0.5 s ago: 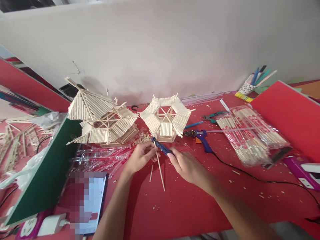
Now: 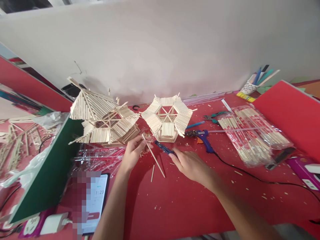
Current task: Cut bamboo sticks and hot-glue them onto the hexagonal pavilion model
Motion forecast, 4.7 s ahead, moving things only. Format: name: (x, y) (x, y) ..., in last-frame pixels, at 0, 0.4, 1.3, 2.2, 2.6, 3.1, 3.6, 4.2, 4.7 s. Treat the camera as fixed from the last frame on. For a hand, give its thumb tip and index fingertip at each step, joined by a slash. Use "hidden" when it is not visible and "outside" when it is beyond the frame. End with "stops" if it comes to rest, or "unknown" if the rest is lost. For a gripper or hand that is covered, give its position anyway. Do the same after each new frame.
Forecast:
dark blue cutting shears: (167, 151) (169, 148) (169, 149) (171, 155) (172, 152) (171, 154) (171, 154) (171, 154) (177, 162)
long bamboo stick: (154, 157) (142, 155) (136, 147) (148, 158) (140, 152) (145, 155) (144, 155) (143, 154) (143, 162)
left hand: (149, 139)/(149, 141) (156, 143)/(154, 145) (143, 140)/(145, 138) (156, 155)/(157, 154) (149, 147)/(149, 144) (155, 150)/(157, 145) (155, 150)/(156, 145) (154, 150)/(155, 146) (162, 161)/(161, 156)
right hand: (171, 153)/(173, 158) (174, 151)/(174, 158) (173, 153)/(175, 159) (172, 161)/(175, 152) (177, 157)/(175, 152) (177, 159)/(175, 159) (177, 160)/(179, 163) (176, 159)/(179, 162) (184, 171)/(171, 156)

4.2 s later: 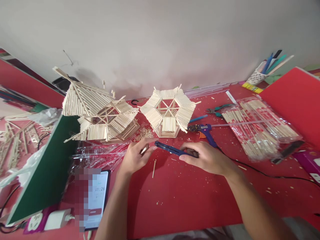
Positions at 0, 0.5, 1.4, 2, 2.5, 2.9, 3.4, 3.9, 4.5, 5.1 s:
dark blue cutting shears: (173, 150) (179, 159) (176, 154) (175, 155) (166, 157) (169, 158) (168, 150) (168, 147) (165, 159) (172, 155)
long bamboo stick: (143, 151) (143, 160) (142, 153) (140, 150) (135, 157) (130, 150) (130, 145) (131, 143) (137, 148) (137, 152)
left hand: (154, 147)/(156, 142) (163, 159)/(162, 153) (159, 152)/(158, 148) (156, 148)/(155, 147) (154, 144)/(145, 153) (145, 136)/(137, 149) (142, 134)/(136, 148) (142, 134)/(138, 147) (152, 155)/(148, 152) (156, 157)/(155, 152)
right hand: (178, 156)/(181, 158) (186, 169)/(172, 152) (180, 161)/(175, 155) (176, 158)/(182, 165) (173, 161)/(171, 153) (174, 157)/(173, 160) (169, 154)/(171, 161) (168, 153)/(169, 159) (182, 157)/(174, 150) (197, 159)/(184, 153)

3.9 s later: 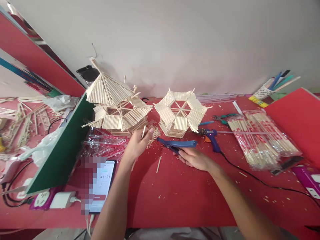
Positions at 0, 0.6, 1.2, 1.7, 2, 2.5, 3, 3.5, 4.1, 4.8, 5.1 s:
dark blue cutting shears: (175, 145) (173, 154) (182, 150) (182, 152) (179, 151) (178, 151) (178, 154) (180, 159) stops
long bamboo stick: (143, 135) (148, 141) (149, 144) (148, 144) (146, 142) (148, 145) (149, 158) (158, 156) (160, 161) (167, 160) (173, 161)
left hand: (155, 128)/(149, 140) (162, 149)/(158, 146) (166, 151)/(165, 147) (167, 151)/(164, 146) (166, 149)/(164, 143) (158, 135)/(159, 146) (166, 139)/(168, 142) (175, 152)/(173, 160) (178, 152)/(177, 160) (182, 151)/(190, 145) (181, 146)/(190, 142)
right hand: (176, 150)/(174, 156) (190, 155)/(182, 147) (206, 157)/(195, 149) (188, 161)/(180, 146) (181, 161)/(172, 145) (182, 157)/(185, 150) (177, 156)/(180, 150) (178, 146)/(176, 144) (177, 149)/(178, 150) (195, 137)/(193, 139) (198, 133)/(192, 137)

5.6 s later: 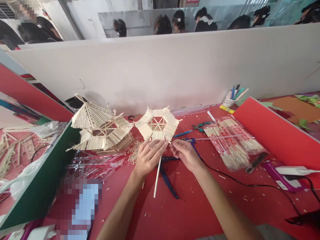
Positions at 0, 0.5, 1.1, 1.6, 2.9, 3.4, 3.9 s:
dark blue cutting shears: (163, 169) (163, 169) (163, 169) (163, 169) (163, 169) (165, 172) (171, 173)
right hand: (173, 143)/(172, 147) (172, 145)/(170, 149) (174, 144)/(171, 148) (171, 146)/(169, 138) (174, 155)/(175, 155) (171, 161)/(170, 159) (182, 160)/(183, 161)

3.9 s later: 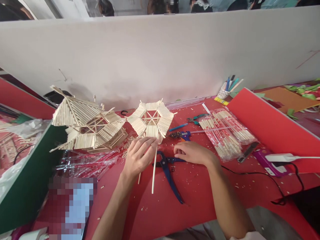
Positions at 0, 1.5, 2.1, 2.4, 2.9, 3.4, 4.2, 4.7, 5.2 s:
light blue pen: (178, 127) (178, 118) (180, 114) (196, 107) (162, 120) (161, 120) (161, 119) (188, 107) (197, 118)
right hand: (177, 154)/(178, 155) (178, 122)/(174, 120) (180, 114)/(179, 116) (194, 106)/(194, 112) (160, 132)/(160, 134) (160, 133)/(160, 135) (160, 131)/(161, 133) (180, 113)/(176, 112) (193, 122)/(187, 122)

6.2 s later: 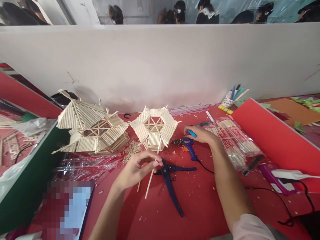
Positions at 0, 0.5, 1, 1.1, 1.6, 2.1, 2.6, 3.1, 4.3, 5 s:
long bamboo stick: (153, 171) (148, 173) (153, 171) (152, 171) (150, 168) (147, 166) (147, 168) (145, 168) (148, 170) (150, 173)
light blue pen: (191, 133) (196, 131) (175, 162) (170, 162) (169, 163) (175, 160) (171, 159) (168, 160) (194, 139) (184, 133)
small blue pen cap: hidden hidden (160, 162) (155, 160) (152, 160) (152, 160) (153, 162) (153, 163) hidden hidden
left hand: (158, 162)/(160, 163) (153, 170)/(152, 169) (157, 169)/(159, 165) (156, 167)/(158, 164) (152, 165)/(154, 162) (151, 162)/(154, 160) (153, 163)/(155, 161) (153, 165)/(154, 160) (153, 165)/(151, 157) (154, 167)/(152, 159)
right hand: (187, 136)/(185, 135) (190, 134)/(190, 132) (162, 166)/(168, 162) (156, 166)/(164, 162) (157, 163)/(159, 160) (164, 160)/(163, 158) (160, 160)/(162, 158) (157, 163)/(159, 161) (193, 145)/(190, 143) (187, 136)/(186, 136)

